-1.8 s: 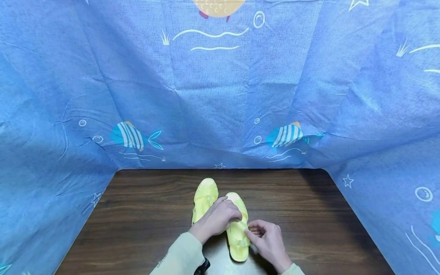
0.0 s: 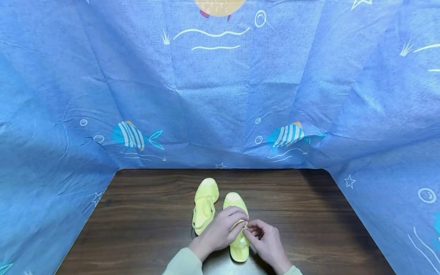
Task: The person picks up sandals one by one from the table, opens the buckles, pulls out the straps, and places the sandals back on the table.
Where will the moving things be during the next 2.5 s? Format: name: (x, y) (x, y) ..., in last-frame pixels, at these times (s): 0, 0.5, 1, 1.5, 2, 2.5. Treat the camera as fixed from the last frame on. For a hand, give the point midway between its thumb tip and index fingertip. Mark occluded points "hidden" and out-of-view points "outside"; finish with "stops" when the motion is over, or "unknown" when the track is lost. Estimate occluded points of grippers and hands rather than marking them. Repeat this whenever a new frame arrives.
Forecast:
yellow sandal: (238, 228) (238, 227) (237, 227) (238, 227) (238, 221) (237, 210)
left hand: (247, 225) (238, 240) (234, 246) (238, 247) (237, 239) (233, 228)
right hand: (246, 232) (247, 234) (245, 244) (242, 249) (241, 239) (240, 227)

